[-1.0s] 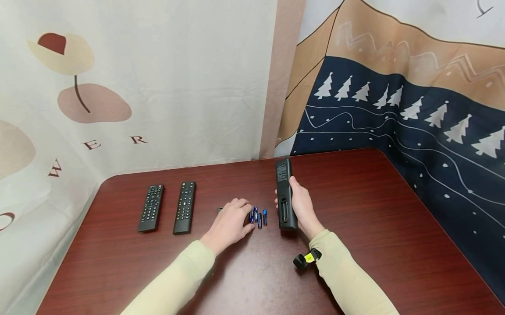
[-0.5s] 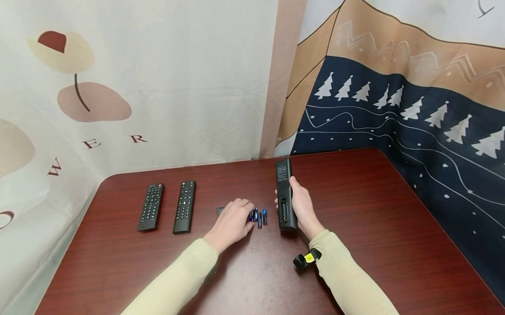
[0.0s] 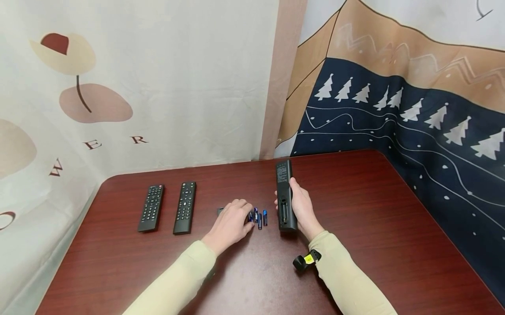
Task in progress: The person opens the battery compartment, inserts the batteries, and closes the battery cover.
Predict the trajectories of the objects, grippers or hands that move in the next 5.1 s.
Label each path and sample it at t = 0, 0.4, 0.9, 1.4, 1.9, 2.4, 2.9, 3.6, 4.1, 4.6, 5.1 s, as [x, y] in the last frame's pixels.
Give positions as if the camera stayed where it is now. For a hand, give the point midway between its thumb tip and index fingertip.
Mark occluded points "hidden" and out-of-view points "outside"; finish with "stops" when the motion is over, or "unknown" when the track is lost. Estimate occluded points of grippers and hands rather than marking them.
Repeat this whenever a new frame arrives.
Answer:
blue and black battery: [250, 216] [251, 215] [256, 215] [264, 213] [273, 209] [278, 211] [279, 213] stops
left hand: [246, 218] [246, 217] [251, 215] [259, 214] [268, 210] [273, 211] [275, 213] [274, 213] [273, 210] [275, 212] [278, 217]

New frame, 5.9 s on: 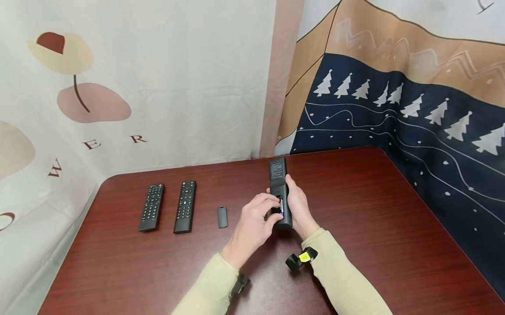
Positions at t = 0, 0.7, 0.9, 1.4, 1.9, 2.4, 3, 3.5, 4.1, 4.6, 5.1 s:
left hand: [275, 212] [274, 210] [273, 211] [270, 212] [263, 206] [253, 206] [249, 210] [250, 212] [251, 213] [250, 215] [251, 210]

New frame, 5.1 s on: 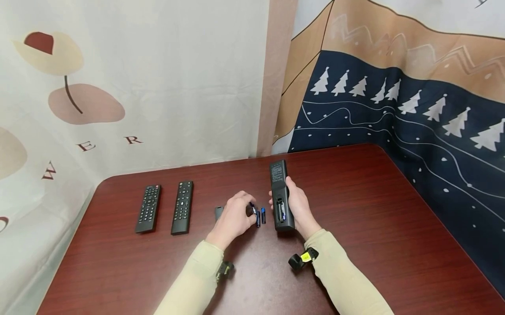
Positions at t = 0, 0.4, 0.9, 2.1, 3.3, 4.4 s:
blue and black battery: [253, 209] [256, 208] [258, 206] [265, 206] [271, 210] [275, 209]
left hand: [249, 210] [250, 209] [253, 207] [260, 206] [265, 209] [272, 216]

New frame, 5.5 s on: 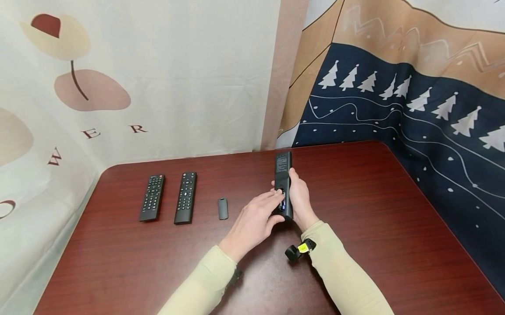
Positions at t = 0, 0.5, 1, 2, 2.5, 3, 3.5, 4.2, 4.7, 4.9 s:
left hand: [278, 208] [276, 209] [270, 209] [247, 205] [236, 207] [225, 209] stops

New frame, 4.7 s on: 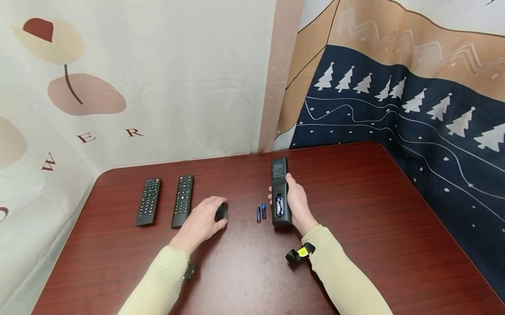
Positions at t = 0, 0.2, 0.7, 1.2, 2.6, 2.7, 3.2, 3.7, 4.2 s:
black battery cover: [222, 211] [223, 210] [230, 209] [236, 209] [260, 207] [261, 207] [266, 208] [270, 208] [270, 209]
left hand: [219, 211] [220, 210] [226, 208] [233, 208] [256, 206] [257, 206] [263, 206] [265, 207] [266, 209]

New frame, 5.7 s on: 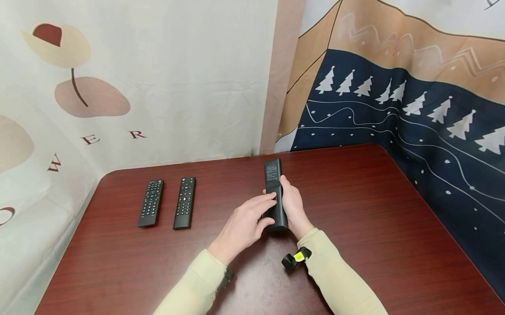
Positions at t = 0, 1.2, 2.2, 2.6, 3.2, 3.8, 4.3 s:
long black remote control: [275, 194] [279, 194] [286, 196] [292, 196] [300, 195] [303, 196] [309, 197]
black battery cover: [273, 209] [280, 211] [287, 211] [294, 212] hidden hidden hidden
left hand: [268, 212] [271, 214] [245, 211] [228, 209] [207, 207] [186, 204] [167, 200]
right hand: [270, 178] [273, 178] [277, 182] [282, 184] [290, 183] [294, 185] [299, 185]

